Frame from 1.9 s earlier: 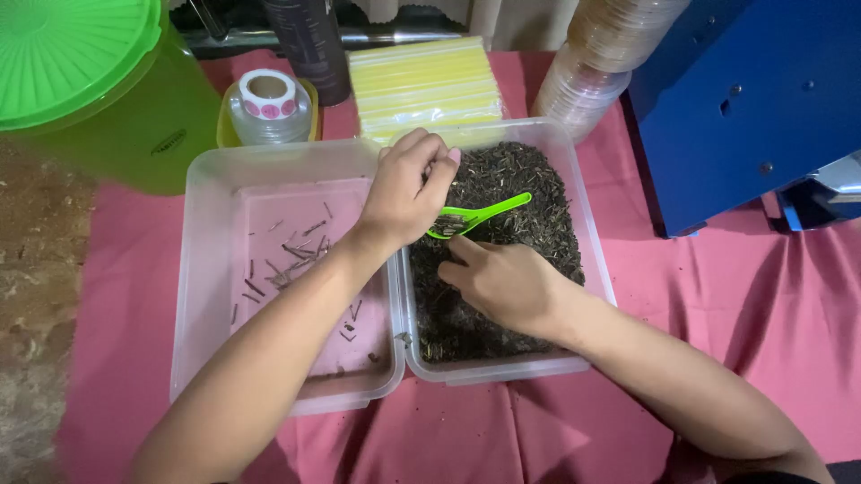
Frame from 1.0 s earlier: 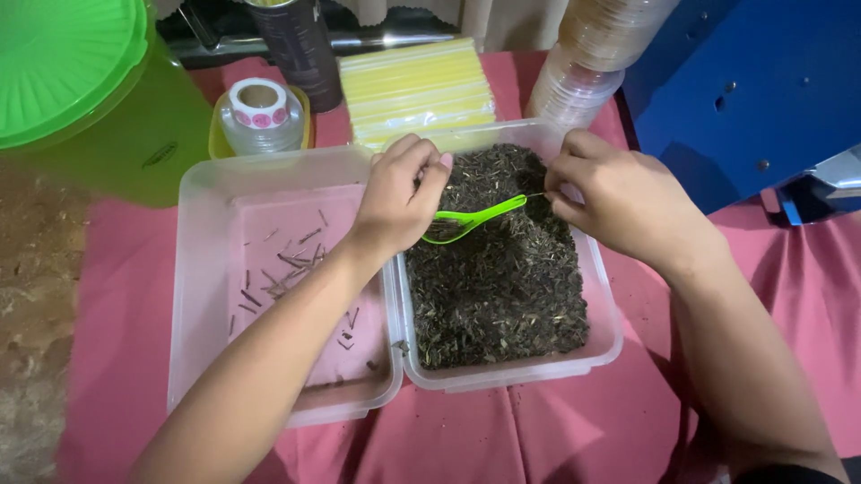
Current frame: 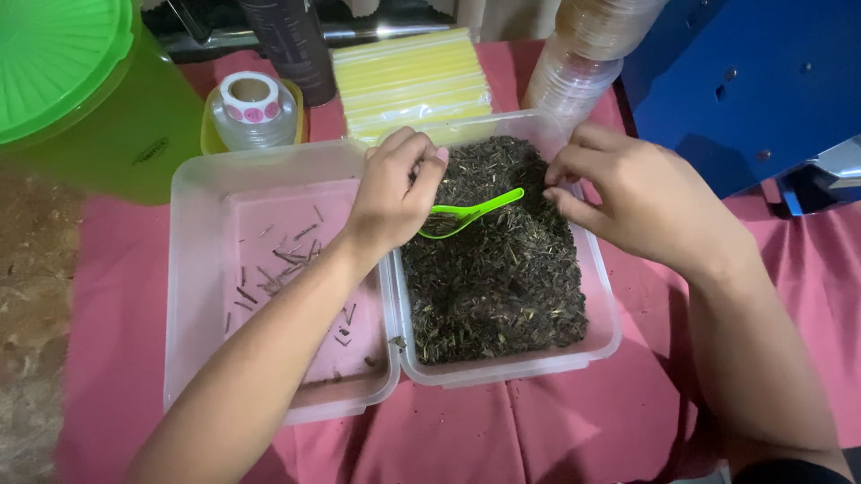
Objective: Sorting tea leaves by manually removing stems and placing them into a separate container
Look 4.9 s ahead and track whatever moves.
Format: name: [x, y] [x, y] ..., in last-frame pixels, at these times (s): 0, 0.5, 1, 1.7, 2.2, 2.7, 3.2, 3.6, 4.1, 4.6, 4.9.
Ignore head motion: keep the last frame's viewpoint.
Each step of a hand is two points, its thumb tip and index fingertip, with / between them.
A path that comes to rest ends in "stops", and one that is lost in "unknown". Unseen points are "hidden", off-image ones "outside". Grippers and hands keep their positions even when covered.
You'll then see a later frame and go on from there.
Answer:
thin tea stem: hidden hidden hidden hidden hidden hidden hidden hidden hidden [548, 227] [528, 196]
right hand: [557, 199]/[554, 186] [495, 322]/[484, 298] [535, 283]/[528, 279] [529, 257]/[515, 271] [541, 270]/[535, 279] [542, 283]/[537, 277] [542, 276]/[550, 268] [538, 284]/[539, 282] [541, 233]/[525, 235] [558, 223]/[549, 231] [545, 200]/[529, 195]

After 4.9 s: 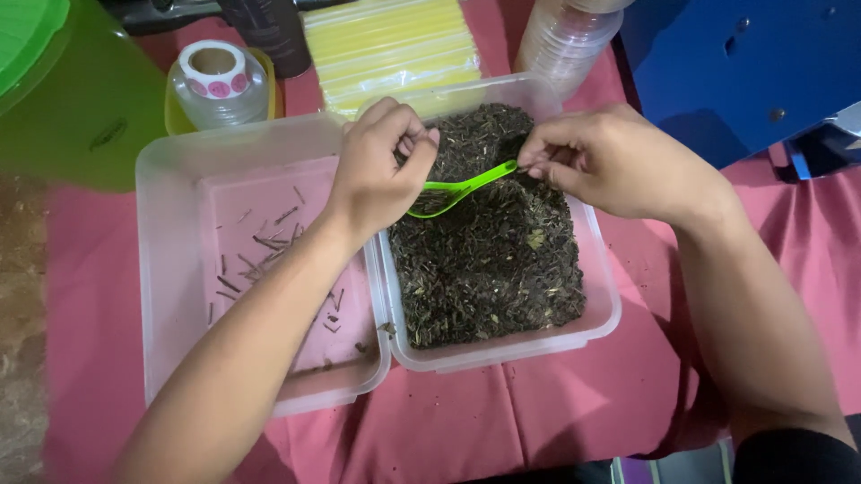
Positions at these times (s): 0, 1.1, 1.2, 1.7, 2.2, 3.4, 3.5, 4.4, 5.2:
thin tea stem: hidden hidden hidden hidden hidden [513, 231] [505, 219] [514, 161] hidden
left hand: [433, 136]/[418, 159] [435, 137]/[419, 159] [428, 141]/[427, 158] [428, 143]/[425, 159] [435, 138]/[422, 161] [484, 213]/[476, 205] [489, 213]/[469, 202] [452, 172]/[465, 158] [445, 176]/[457, 163]
right hand: [539, 172]/[522, 167] [542, 268]/[527, 276] [533, 272]/[521, 274] [528, 262]/[530, 259] [537, 266]/[558, 266] [530, 228]/[539, 236] [529, 226]/[521, 227] [530, 159]/[531, 154] [517, 271]/[518, 273]

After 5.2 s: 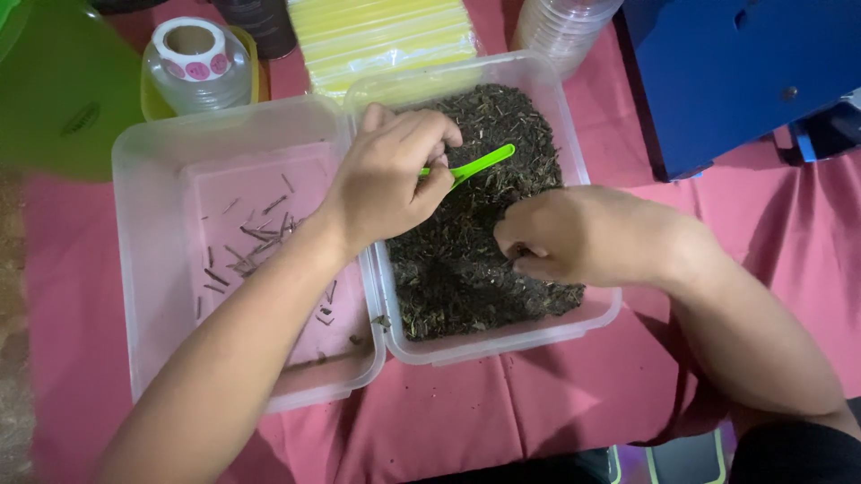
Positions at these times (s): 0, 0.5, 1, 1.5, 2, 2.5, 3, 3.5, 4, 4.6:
thin tea stem: hidden hidden hidden [514, 216] [507, 146] hidden hidden hidden hidden hidden
left hand: [441, 162]/[453, 149] [443, 159]/[452, 153] [446, 158]/[451, 155] [453, 153]/[449, 154] [442, 152]/[446, 156] [445, 154]/[449, 154] [446, 153]/[450, 157] [442, 152]/[445, 157] stops
right hand: [516, 261]/[518, 263] [515, 256]/[526, 258] [520, 246]/[521, 251] [521, 212]/[518, 218] [520, 140]/[511, 139] [541, 184]/[535, 161] [586, 285]/[574, 286] [589, 303]/[583, 310] [614, 290]/[576, 310] [601, 308]/[557, 313]

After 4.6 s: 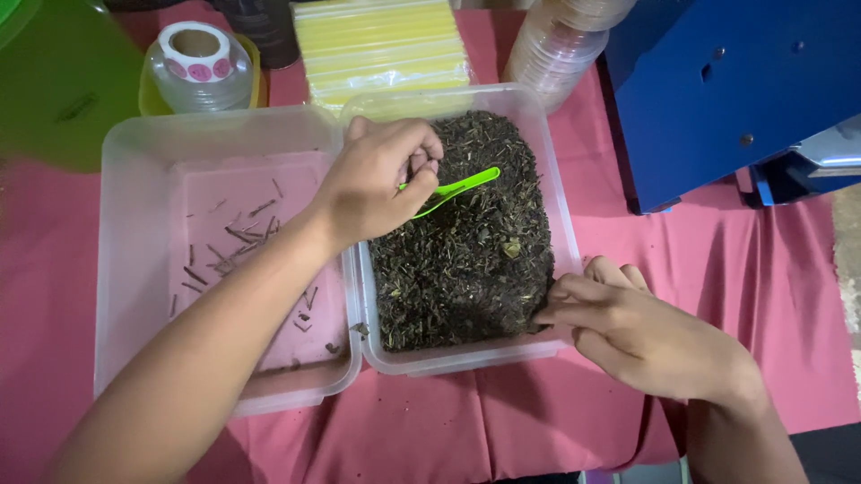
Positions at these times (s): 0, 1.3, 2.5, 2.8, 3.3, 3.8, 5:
thin tea stem: hidden [556, 263] [496, 179] [487, 171] hidden hidden hidden
right hand: [573, 328]/[532, 331] [571, 295]/[561, 264] [505, 177]/[507, 171] [494, 166]/[493, 159] [525, 168]/[527, 164] [546, 307]/[542, 324] [548, 292]/[548, 286]

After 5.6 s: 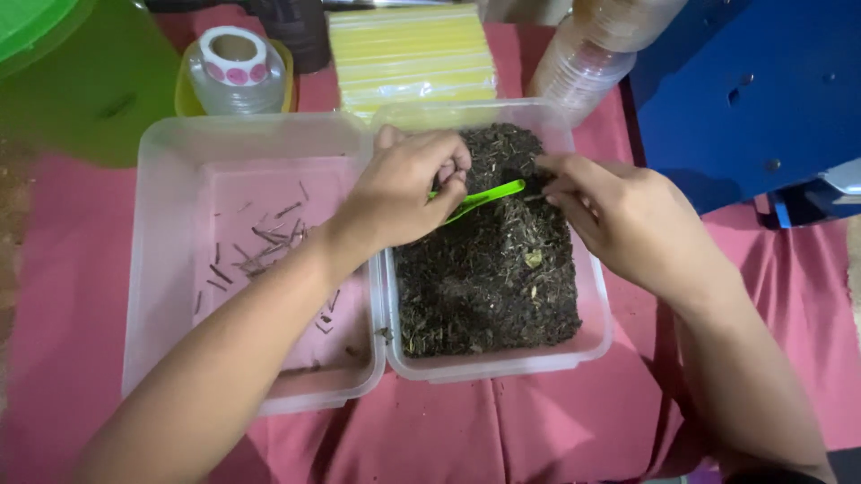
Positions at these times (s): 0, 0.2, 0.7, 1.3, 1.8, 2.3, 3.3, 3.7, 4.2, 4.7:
right hand: [555, 201]/[544, 164] [544, 183]/[534, 144] [543, 178]/[534, 158] [521, 275]/[491, 270] [491, 354]/[463, 354] [500, 348]/[514, 357] [426, 310]/[438, 317] [431, 313]/[445, 315] [423, 314]/[433, 315] [427, 309]/[431, 306]

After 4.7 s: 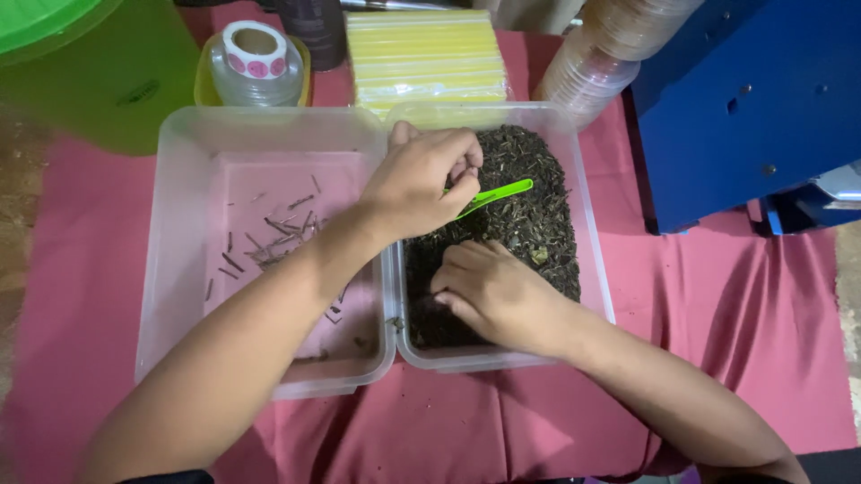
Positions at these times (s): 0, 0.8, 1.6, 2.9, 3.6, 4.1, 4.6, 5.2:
thin tea stem: hidden [506, 204] [531, 186] hidden hidden hidden hidden hidden
thin tea stem: hidden hidden hidden [505, 195] [525, 185] [526, 180] hidden hidden
left hand: [472, 172]/[471, 172] [498, 207]/[488, 207] [489, 188]/[469, 204] [498, 192]/[498, 196] [485, 175]/[487, 172] [480, 172]/[480, 172] stops
right hand: [437, 297]/[440, 295] [523, 208]/[531, 217] [552, 186]/[558, 195] [521, 200]/[516, 215] [537, 189]/[538, 198] [538, 183]/[539, 193] [518, 258]/[511, 264] [461, 277]/[467, 273]

